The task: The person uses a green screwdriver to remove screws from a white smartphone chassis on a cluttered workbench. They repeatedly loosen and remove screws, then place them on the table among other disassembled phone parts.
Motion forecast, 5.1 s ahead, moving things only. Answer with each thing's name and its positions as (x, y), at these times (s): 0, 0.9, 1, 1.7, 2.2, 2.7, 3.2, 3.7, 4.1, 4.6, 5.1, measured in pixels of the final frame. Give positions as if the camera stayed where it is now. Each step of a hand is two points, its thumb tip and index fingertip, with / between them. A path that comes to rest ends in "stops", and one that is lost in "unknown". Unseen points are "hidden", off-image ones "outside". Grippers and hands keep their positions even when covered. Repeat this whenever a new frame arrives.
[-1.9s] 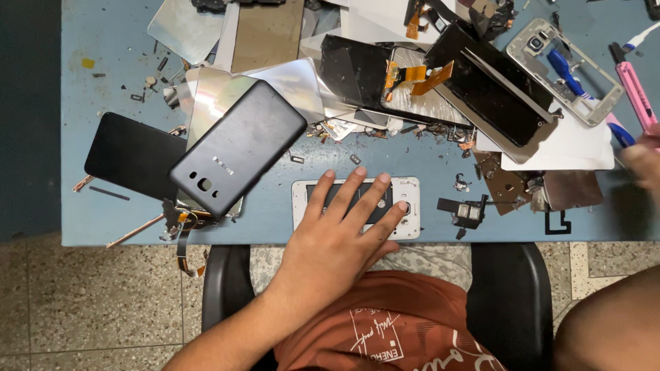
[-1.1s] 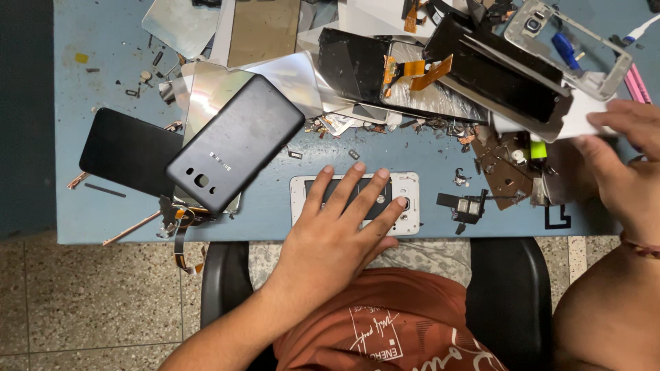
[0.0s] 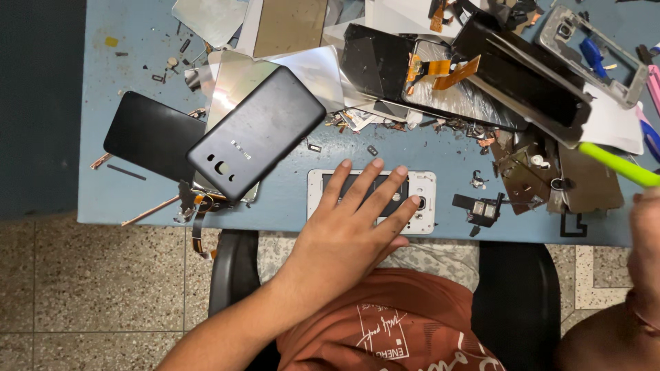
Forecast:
green screwdriver: (621, 166) (489, 215) (501, 220) (498, 173) (515, 193) (522, 218) (522, 234) (555, 211) (547, 184) (539, 175) (529, 170)
left hand: (405, 244)/(413, 201) (417, 251)/(414, 226) (416, 256)/(416, 229) (407, 235)/(391, 187) (410, 234)/(405, 203) (412, 241)/(404, 233) (411, 239)/(403, 229) (414, 238)/(401, 193) (414, 241)/(399, 185) (418, 241)/(420, 193) (418, 241)/(422, 193)
right hand: (629, 199)/(642, 195) (558, 212)/(553, 200) (535, 231)/(529, 200) (483, 178)/(492, 164) (509, 199)/(505, 191) (509, 224)/(510, 215) (503, 240)/(507, 226) (541, 214)/(549, 207) (521, 182)/(536, 168) (511, 173)/(531, 162) (502, 169)/(520, 156)

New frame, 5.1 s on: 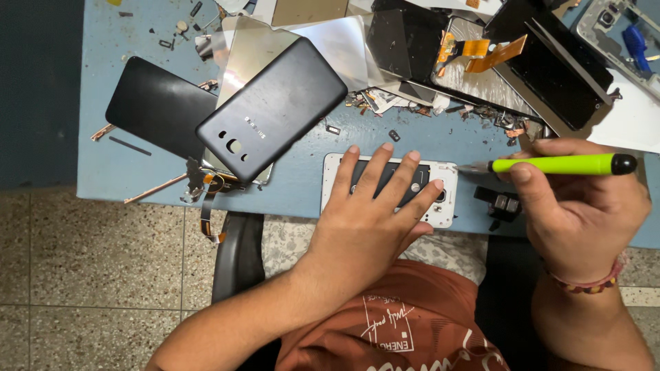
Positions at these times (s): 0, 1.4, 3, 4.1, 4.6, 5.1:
green screwdriver: (549, 165) (554, 167) (554, 169) (549, 173) (526, 167) (513, 177)
right hand: (523, 163)/(543, 150) (523, 164)/(545, 154) (523, 167)/(547, 156) (514, 172)/(532, 161) (507, 177)/(537, 139) (494, 192)/(517, 178)

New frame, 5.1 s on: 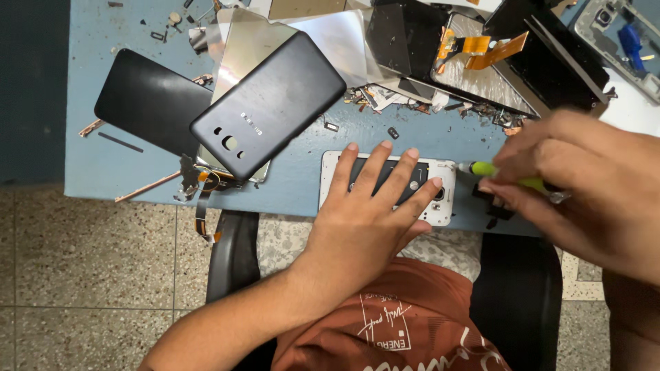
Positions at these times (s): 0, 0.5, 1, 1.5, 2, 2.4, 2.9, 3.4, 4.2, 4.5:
green screwdriver: (510, 175) (531, 151) (503, 162) (528, 145) (510, 156) (516, 145) (502, 156) (504, 161) (506, 155) (509, 162)
right hand: (491, 190)/(515, 176) (494, 173)/(512, 144) (488, 188)/(500, 158) (494, 171)/(506, 144) (487, 178)/(501, 153) (482, 172)/(504, 146) (487, 179)/(502, 152) (478, 179)/(499, 154) (483, 181)/(498, 152) (490, 182)/(502, 155)

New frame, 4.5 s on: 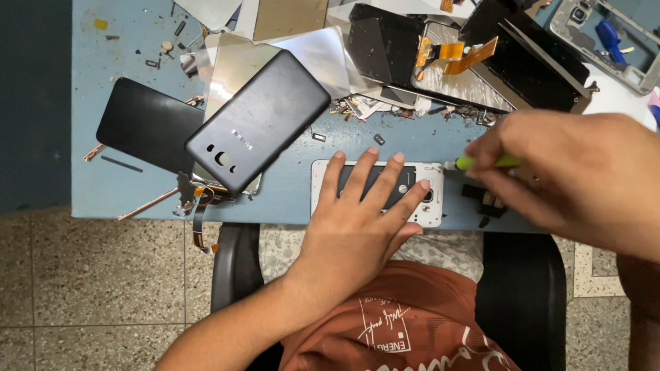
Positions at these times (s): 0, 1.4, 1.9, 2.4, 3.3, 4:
green screwdriver: (499, 161) (496, 155) (510, 141) (508, 163) (578, 129) (448, 270)
left hand: (419, 232)/(424, 183) (419, 232)/(424, 183) (418, 232)/(424, 185) (419, 230)/(424, 183) (403, 229)/(415, 194) (382, 229)/(381, 178)
right hand: (482, 182)/(492, 154) (486, 189)/(495, 155) (494, 164)/(513, 116) (486, 177)/(518, 142) (567, 120)/(616, 39) (425, 279)/(421, 256)

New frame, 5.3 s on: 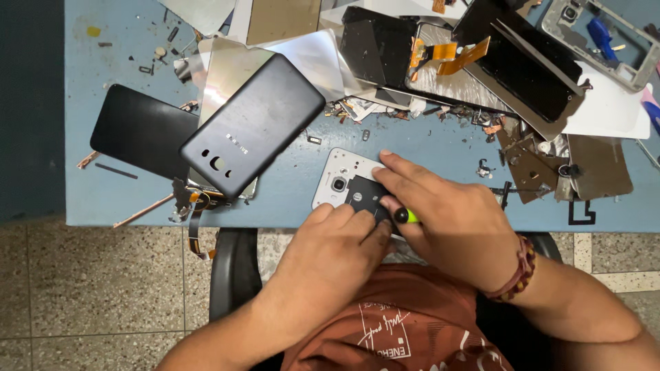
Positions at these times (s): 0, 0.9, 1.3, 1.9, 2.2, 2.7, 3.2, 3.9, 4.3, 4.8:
green screwdriver: (407, 215) hidden hidden (434, 288) (432, 286) (536, 172) (504, 140) (503, 137) (469, 176) (456, 178)
white smartphone chassis: (371, 196) (361, 189) stops
left hand: (380, 248)/(386, 230) (378, 231)/(351, 238) (375, 229)/(350, 236) (389, 241)/(398, 185) (385, 240)/(398, 182) (389, 241)/(400, 182) (393, 239)/(402, 183) (393, 240)/(405, 184) (394, 240)/(410, 187) (395, 238)/(412, 186)

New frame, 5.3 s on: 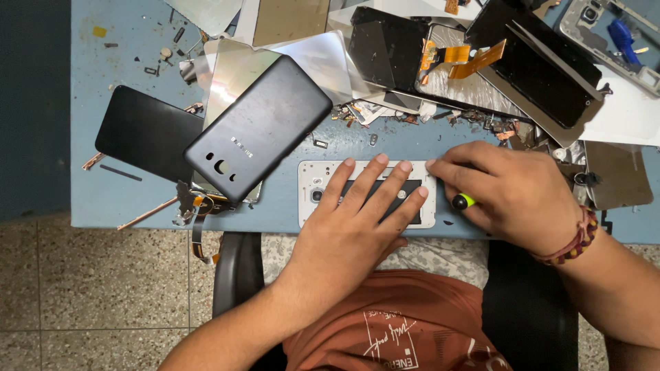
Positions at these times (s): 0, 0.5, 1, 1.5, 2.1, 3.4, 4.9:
green screwdriver: (463, 201) (474, 194) (478, 193) (497, 192) (524, 158) (496, 146) (488, 146)
right hand: (452, 189)/(434, 168) (447, 184)/(438, 167) (449, 185)/(440, 168) (462, 184)/(458, 163) (521, 155)/(526, 143) (491, 173)/(491, 147) (485, 168)/(494, 127)

